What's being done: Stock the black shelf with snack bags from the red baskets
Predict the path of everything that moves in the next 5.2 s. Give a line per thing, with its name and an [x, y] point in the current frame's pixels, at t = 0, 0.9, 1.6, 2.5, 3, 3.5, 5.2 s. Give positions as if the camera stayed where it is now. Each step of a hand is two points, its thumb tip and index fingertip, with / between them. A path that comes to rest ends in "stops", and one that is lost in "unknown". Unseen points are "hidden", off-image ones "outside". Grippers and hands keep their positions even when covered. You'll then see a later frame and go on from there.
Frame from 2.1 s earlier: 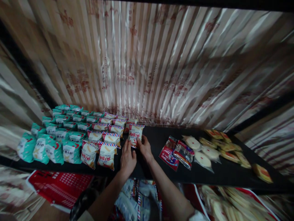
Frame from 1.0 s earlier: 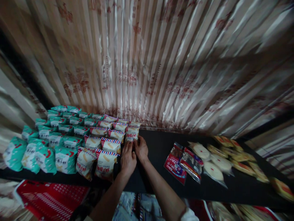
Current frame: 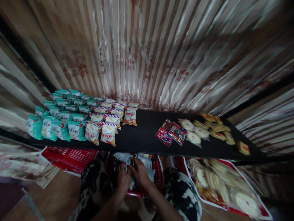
white snack bag with striped edges: hidden [129, 172] [132, 172] [134, 125] [130, 119] stops
left hand: [128, 169]/[128, 163] [130, 179]/[127, 173] [134, 175]/[129, 164] [131, 141]/[129, 131] [129, 136]/[129, 127] [129, 135]/[129, 126] [127, 169]/[126, 167]
right hand: [132, 166]/[130, 159] [138, 184]/[138, 181] [142, 180]/[139, 168] [136, 131]/[136, 128] unknown

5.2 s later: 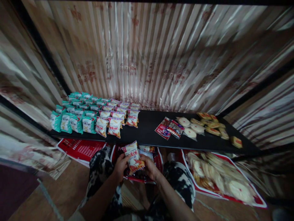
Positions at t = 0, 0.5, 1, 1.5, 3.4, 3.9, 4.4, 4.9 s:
white snack bag with striped edges: [133, 157] [137, 142] [134, 123] [131, 121] stops
white snack bag with striped edges: hidden hidden hidden hidden [141, 161] [136, 159] [136, 157] [136, 155]
left hand: [131, 153]/[130, 153] [133, 142]/[131, 136] [132, 138]/[130, 129] [129, 135]/[128, 127] [143, 163]/[141, 163] [136, 155]/[134, 155] [134, 149]/[133, 151] [132, 152]/[133, 143]
right hand: [139, 158]/[135, 157] [139, 145]/[139, 142] [135, 126]/[136, 124] [132, 125]/[134, 122] [145, 167]/[144, 162] unknown

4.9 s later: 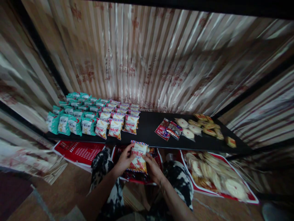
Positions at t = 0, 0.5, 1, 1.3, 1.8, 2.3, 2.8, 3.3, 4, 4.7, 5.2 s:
white snack bag with striped edges: [138, 157] [137, 141] [133, 132] [130, 132] [130, 130] [129, 130] [130, 131] [129, 128] [133, 124] [133, 124] hidden
left hand: [134, 155]/[134, 145] [132, 143]/[129, 133] [126, 145]/[129, 136] [119, 143]/[122, 136] [119, 144]/[122, 135] [120, 144]/[123, 136] [122, 144]/[127, 136] [114, 140]/[117, 130] [91, 132]/[93, 124] [63, 121]/[63, 113] [53, 122]/[43, 114]
right hand: [143, 155]/[140, 153] [137, 146]/[137, 141] [133, 135]/[136, 130] [131, 134]/[134, 130] [130, 132]/[133, 128] [130, 133]/[134, 128] [132, 133]/[137, 127] [132, 127]/[133, 120] [95, 112]/[95, 110] [79, 101]/[81, 103] [62, 97]/[65, 100]

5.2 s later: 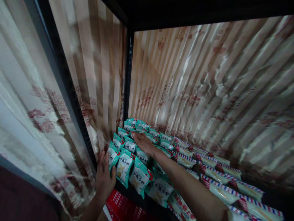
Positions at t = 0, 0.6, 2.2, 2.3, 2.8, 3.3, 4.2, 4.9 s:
left hand: [113, 165]/[109, 153] [113, 164]/[111, 153] [115, 163]/[109, 153] [115, 165]/[110, 155] [123, 172]/[122, 161] [123, 168]/[123, 158] [123, 175]/[121, 163] [126, 176]/[125, 163]
right hand: [132, 133]/[129, 135] [123, 131]/[125, 135] unknown

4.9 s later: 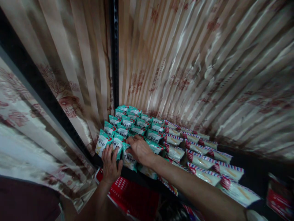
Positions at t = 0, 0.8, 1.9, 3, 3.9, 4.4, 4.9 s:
left hand: [120, 159]/[118, 148] [120, 164]/[117, 154] [129, 164]/[130, 156] stops
right hand: [128, 150]/[128, 144] [129, 150]/[130, 145] [126, 125]/[127, 124] [136, 115]/[137, 113] [138, 132]/[138, 131] [139, 131]/[139, 131] [142, 124]/[141, 125]

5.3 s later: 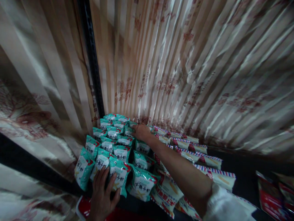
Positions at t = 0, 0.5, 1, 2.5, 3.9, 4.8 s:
left hand: [116, 185]/[116, 174] [117, 186]/[116, 175] [118, 186]/[116, 174] [135, 209]/[139, 201] [138, 201]/[144, 194] [138, 200]/[144, 192]
right hand: [132, 134]/[134, 131] [137, 124]/[137, 123] [136, 125]/[137, 124] [148, 169]/[146, 161] [145, 147]/[146, 144] [140, 148]/[141, 141]

